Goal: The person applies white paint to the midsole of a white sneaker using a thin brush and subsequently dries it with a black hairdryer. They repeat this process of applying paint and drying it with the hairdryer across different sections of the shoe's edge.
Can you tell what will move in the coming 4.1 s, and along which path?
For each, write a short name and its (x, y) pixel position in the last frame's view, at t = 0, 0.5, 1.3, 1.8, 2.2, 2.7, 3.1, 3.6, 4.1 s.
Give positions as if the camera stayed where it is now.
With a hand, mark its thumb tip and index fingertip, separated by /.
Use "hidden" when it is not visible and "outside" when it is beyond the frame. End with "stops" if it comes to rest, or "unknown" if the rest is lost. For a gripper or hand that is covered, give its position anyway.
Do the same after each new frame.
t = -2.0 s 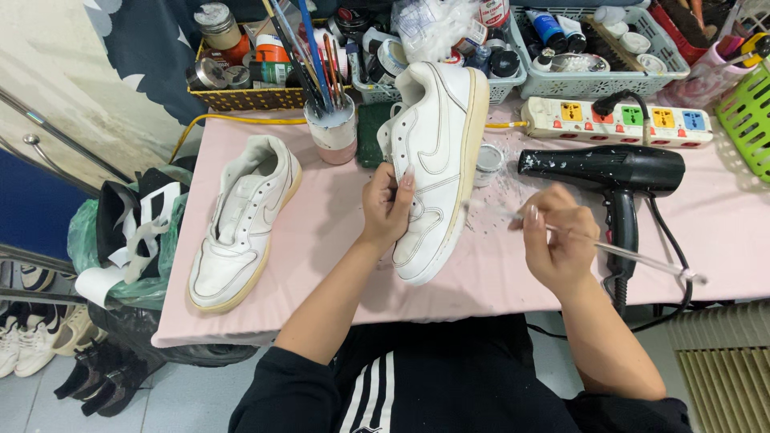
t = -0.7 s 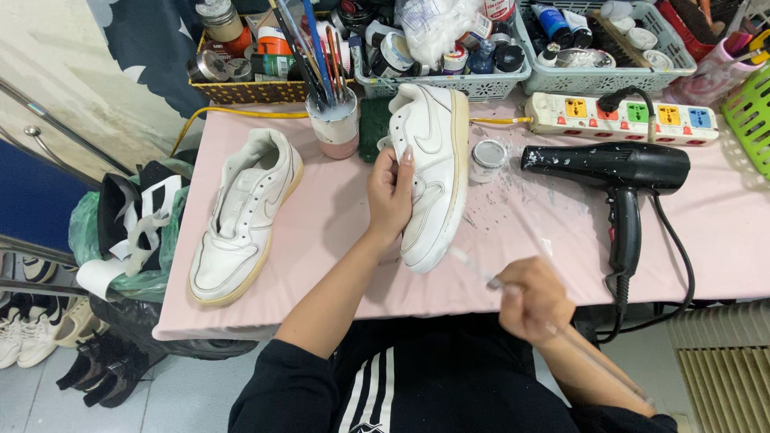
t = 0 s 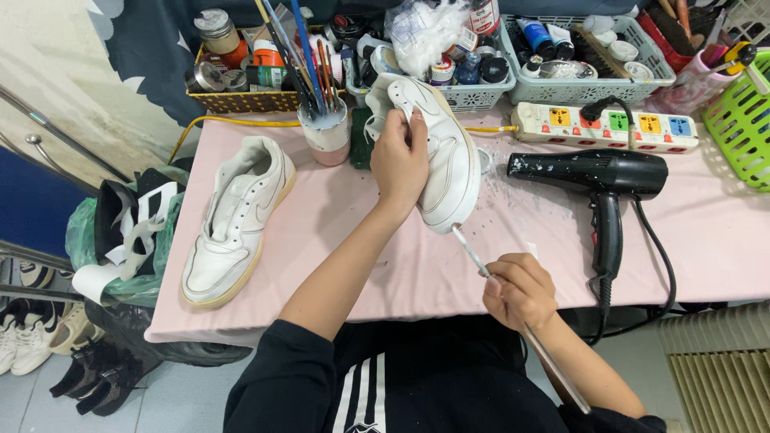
white sneaker: (433, 152) (438, 156) (406, 183) (404, 183) (406, 183) stops
thin paintbrush: (521, 318) (605, 299) (528, 184) (503, 161) (495, 201) (503, 200) (495, 180) (570, 148) (519, 138)
left hand: (420, 113)/(413, 135) (420, 115)/(415, 136) (385, 166)/(393, 161) (394, 172)/(396, 156) (395, 173)/(397, 160) stops
right hand: (490, 268)/(504, 282) (574, 252)/(567, 262) (503, 182)/(510, 185) (471, 162)/(482, 165) (466, 199)/(474, 200) (474, 196)/(483, 200) (471, 164)/(481, 165) (553, 137)/(558, 148) (492, 143)/(501, 142)

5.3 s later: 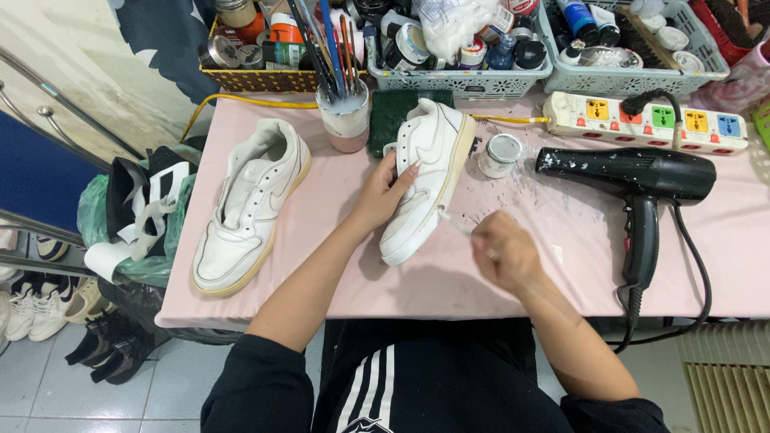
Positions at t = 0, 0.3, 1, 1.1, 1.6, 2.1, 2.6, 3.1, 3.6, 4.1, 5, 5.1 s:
white sneaker: (427, 178) (428, 178) (428, 176) (430, 175) (432, 176) (439, 176) (465, 135) (459, 146) (454, 149) (455, 149) (449, 154) (452, 155)
thin paintbrush: (510, 265) (511, 248) (507, 298) (495, 301) (558, 281) (508, 243) stops
black hairdryer: (640, 179) (640, 179) (640, 179) (640, 179) (640, 179) (640, 179) (644, 176) (762, 209) (749, 266) (727, 290) (724, 309) (724, 309)
left hand: (415, 169)/(419, 158) (416, 169)/(419, 158) (418, 168)/(419, 158) (419, 167)/(419, 159) (421, 167)/(421, 162) (432, 156)/(425, 162) (466, 112)/(445, 102) (467, 126)/(442, 115) (465, 131)/(439, 118) (462, 131)/(439, 118) (454, 139)/(435, 121) (453, 143)/(435, 123)
right hand: (474, 234)/(486, 242) (480, 236)/(491, 239) (469, 261)/(472, 272) (467, 261)/(474, 276) (527, 251)/(534, 257) (533, 221)/(532, 205) (618, 226)/(640, 215) (710, 267)/(749, 253) (721, 286)/outside (732, 291)/outside (725, 294)/outside (722, 292)/outside

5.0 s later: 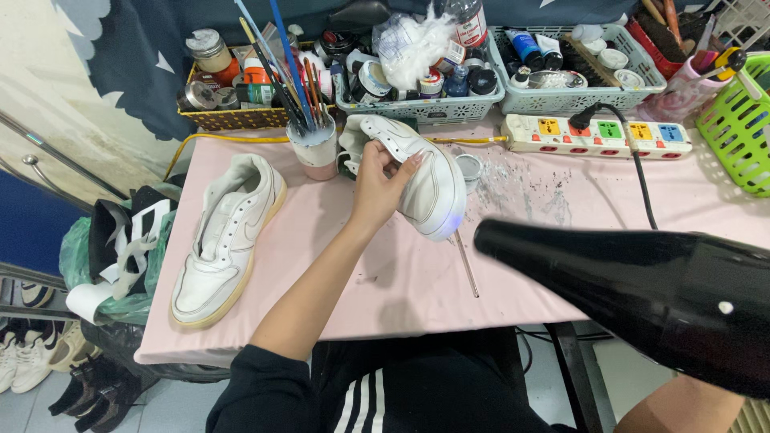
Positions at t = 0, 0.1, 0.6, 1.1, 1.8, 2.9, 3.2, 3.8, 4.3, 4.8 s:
white sneaker: (414, 172) (416, 173) (411, 176) (406, 179) (397, 188) stops
black hairdryer: (668, 295) (667, 295) (663, 260) (624, 243) (573, 222) (568, 220) (587, 216) (578, 194) (571, 178) (580, 173)
left hand: (416, 159)/(398, 144) (416, 162)/(398, 145) (409, 173)/(396, 152) (392, 177)/(392, 163) (384, 185)/(385, 175) (383, 188)/(383, 174) (383, 189)/(383, 175) (372, 178)/(378, 187) stops
right hand: (670, 282)/(708, 257) (667, 281)/(706, 256) (645, 276)/(691, 252) (625, 260)/(637, 243) (570, 247)/(595, 219) (560, 245)/(587, 216) (571, 236)/(601, 214) (568, 221)/(589, 202) (566, 220)/(581, 207) (579, 215)/(592, 205)

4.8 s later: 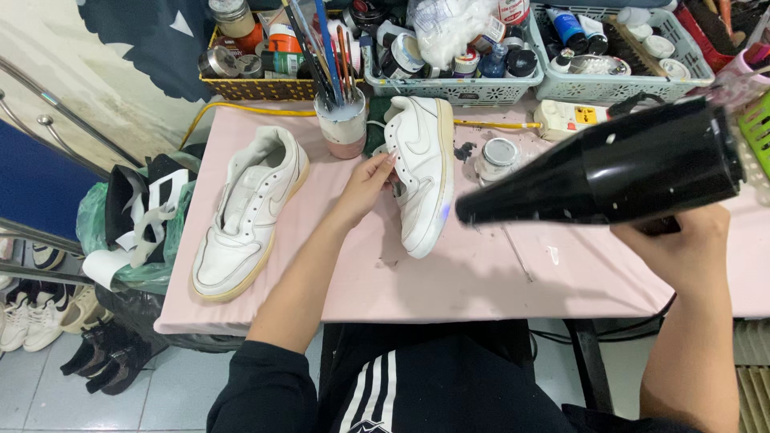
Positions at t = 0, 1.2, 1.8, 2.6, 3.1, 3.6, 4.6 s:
white sneaker: (422, 172) (427, 172) (434, 168) (441, 168) (469, 154) (465, 154) (432, 172)
black hairdryer: (628, 168) (656, 178) (601, 296) (639, 287) (676, 349) (672, 330) (671, 171)
left hand: (392, 158)/(402, 171) (408, 170)/(413, 166) (424, 171)/(420, 173) (442, 178)/(431, 171) (477, 133)/(457, 142) (470, 133)/(454, 141) (423, 166)/(422, 165)
right hand: (619, 213)/(635, 203) (628, 225)/(655, 211) (626, 272)/(660, 246) (637, 284)/(675, 259) (680, 294)/(725, 272) (682, 295)/(724, 273) (638, 208)/(676, 197)

